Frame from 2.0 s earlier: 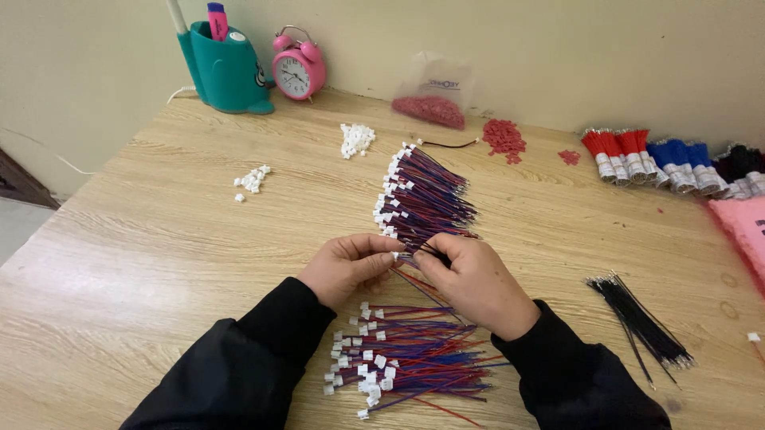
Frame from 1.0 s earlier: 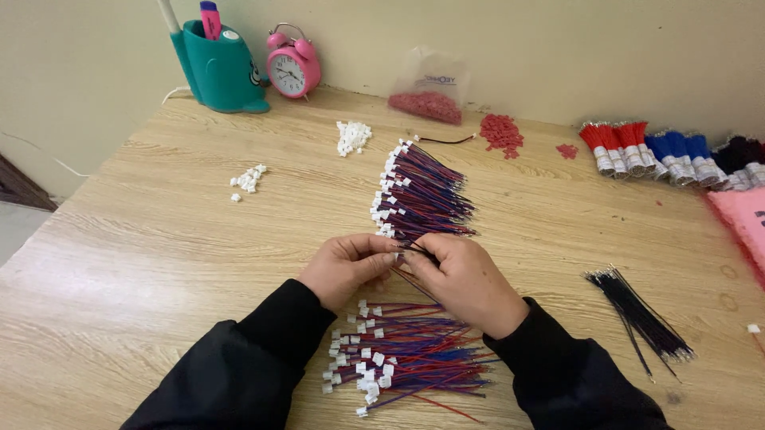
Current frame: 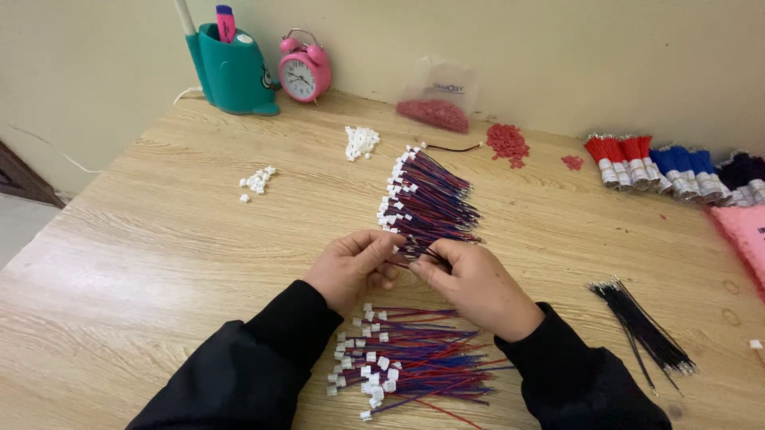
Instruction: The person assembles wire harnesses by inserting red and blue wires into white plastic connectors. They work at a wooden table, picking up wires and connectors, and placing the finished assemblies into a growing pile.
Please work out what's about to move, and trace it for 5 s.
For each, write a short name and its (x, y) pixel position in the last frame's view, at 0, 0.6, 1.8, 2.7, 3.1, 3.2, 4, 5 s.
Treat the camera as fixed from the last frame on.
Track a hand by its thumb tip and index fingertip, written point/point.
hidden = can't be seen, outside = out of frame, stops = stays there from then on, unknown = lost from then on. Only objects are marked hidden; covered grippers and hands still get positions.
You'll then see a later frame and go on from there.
red and blue wire harness with white connector: (404, 263) (414, 271) (406, 262) (403, 262) (408, 246) (411, 243) hidden hidden
small bunch of black wires: (435, 257) (432, 257) (434, 257) (424, 260) (419, 240) hidden hidden (433, 252)
left hand: (392, 237)/(403, 241) (402, 251)/(403, 249) (394, 245)/(398, 252) (397, 249)/(399, 258) (384, 232)/(389, 232) (383, 230)/(388, 230) (390, 244)/(397, 240) (396, 251)/(401, 248)
right hand: (417, 265)/(419, 269) (421, 258)/(419, 266) (418, 258)/(422, 264) (412, 263)/(413, 267) (419, 238)/(411, 235) (411, 254)/(401, 258) (421, 246)/(415, 258) (415, 253)/(413, 251)

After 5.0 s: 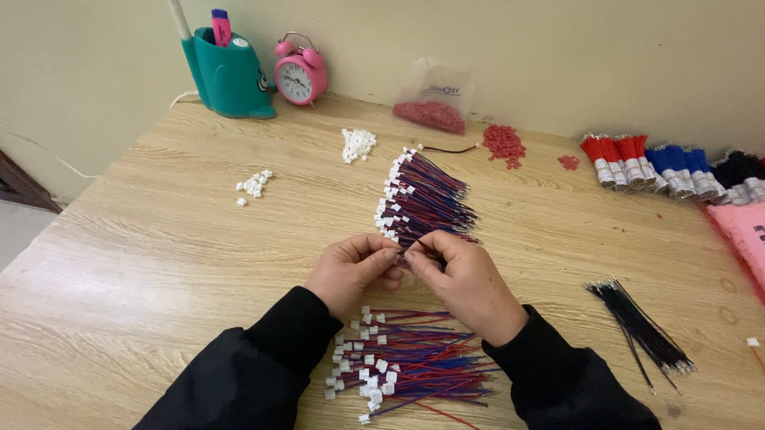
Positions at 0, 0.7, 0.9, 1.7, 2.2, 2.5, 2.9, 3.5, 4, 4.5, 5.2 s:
red and blue wire harness with white connector: (403, 260) (403, 258) (403, 259) (403, 259) (403, 259) (403, 258) (404, 259) (404, 257) (404, 259) (415, 229) hidden
small bunch of black wires: (430, 253) (432, 254) (432, 253) (431, 255) (432, 256) (432, 255) (433, 256) (434, 255) (433, 256) (435, 231) (430, 269)
left hand: (393, 252)/(398, 249) (387, 248)/(392, 245) (387, 248)/(393, 245) (387, 249)/(393, 246) (387, 248)/(392, 244) (386, 249)/(392, 245) (388, 250)/(393, 246) (391, 253)/(396, 244) (394, 257)/(400, 247) (390, 249)/(390, 240) (380, 238)/(386, 233)
right hand: (412, 254)/(410, 252) (410, 257)/(411, 258) (411, 258)/(411, 258) (410, 259)/(413, 259) (410, 258)/(411, 258) (410, 257)/(412, 258) (412, 258)/(412, 257) (411, 259)/(411, 259) (411, 258)/(409, 259) (430, 231)/(426, 231) (421, 276)/(425, 274)

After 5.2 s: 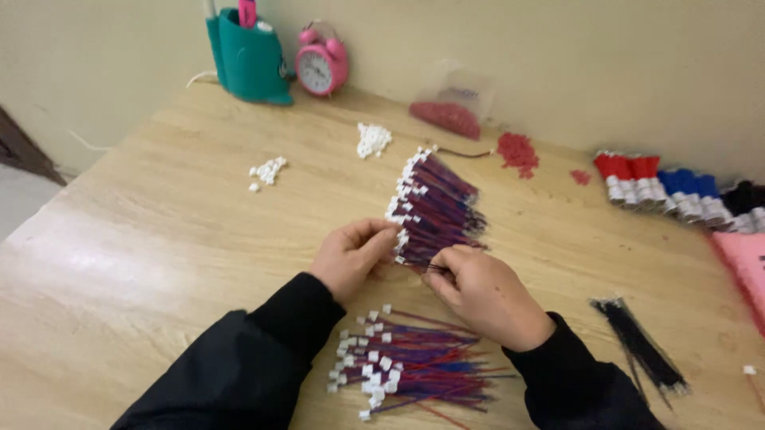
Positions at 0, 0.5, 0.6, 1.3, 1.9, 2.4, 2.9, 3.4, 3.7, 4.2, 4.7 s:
small bunch of black wires: (439, 269) (450, 255) (451, 256) (449, 250) (447, 257) (446, 258) (444, 258) (437, 260) hidden hidden hidden
left hand: (390, 233)/(395, 229) (403, 253)/(409, 246) (403, 253)/(409, 245) (400, 253)/(406, 244) (400, 256)/(407, 239) (401, 254)/(406, 237) (402, 255)/(406, 238) (402, 255)/(408, 239) (397, 252)/(404, 240) (393, 242)/(400, 230) (411, 264)/(416, 254)
right hand: (429, 275)/(433, 273) (431, 251)/(424, 256) (430, 253)/(423, 256) (431, 250)/(430, 251) (428, 254)/(427, 259) (429, 256)/(430, 261) (428, 256)/(430, 262) (419, 258)/(419, 262) (418, 270)/(409, 278) (432, 281)/(433, 282) (428, 261)/(418, 262)

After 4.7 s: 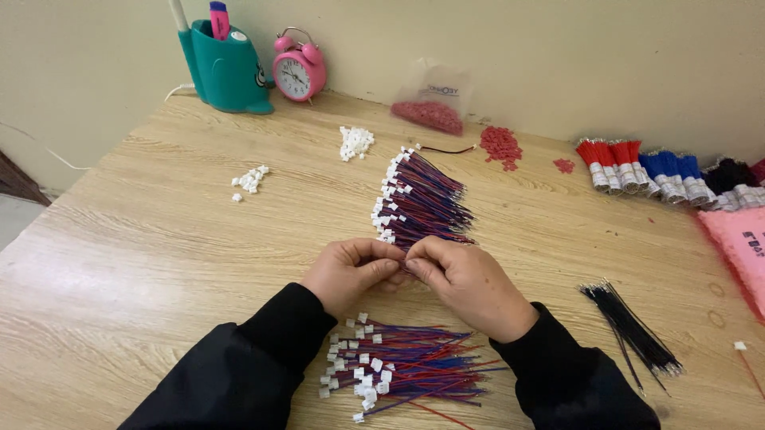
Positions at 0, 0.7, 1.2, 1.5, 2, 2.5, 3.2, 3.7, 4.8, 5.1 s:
red and blue wire harness with white connector: (405, 269) (405, 260) (404, 259) (403, 258) (405, 260) (408, 265) (450, 269) stops
thick bunch of black wires: (631, 327) (631, 327) (631, 327) (631, 327) (631, 327) (631, 327) (631, 327) (627, 330) (745, 291) outside
single black wire: hidden hidden hidden hidden hidden hidden hidden hidden (667, 316) (681, 323)
left hand: (399, 265)/(404, 255) (390, 259)/(394, 243) (388, 255)/(392, 243) (387, 254)/(393, 241) (388, 257)/(392, 244) (390, 260)/(394, 248) (390, 253)/(394, 227) (377, 255)/(388, 244) stops
right hand: (413, 261)/(404, 263) (417, 252)/(416, 256) (416, 251)/(416, 257) (414, 253)/(414, 260) (413, 255)/(416, 260) (409, 260)/(411, 263) (460, 246)/(459, 241) (605, 320)/(631, 322) (732, 286)/(726, 295) (755, 284)/(741, 288)

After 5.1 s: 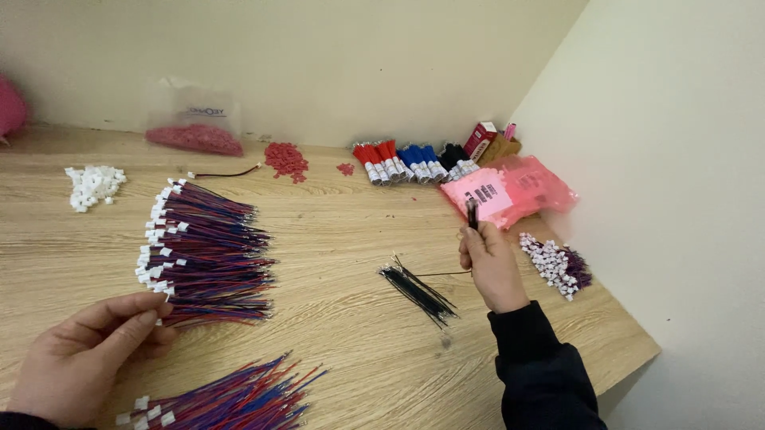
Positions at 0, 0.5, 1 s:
thick bunch of black wires: (473, 227) (526, 206) (406, 164)
single black wire: (440, 274) (473, 266) (314, 275)
left hand: (148, 315)/(162, 299) (144, 311)/(154, 294) (240, 327)/(243, 281)
right hand: (467, 231)/(462, 237) (517, 206)/(513, 210) (397, 168)/(391, 173)

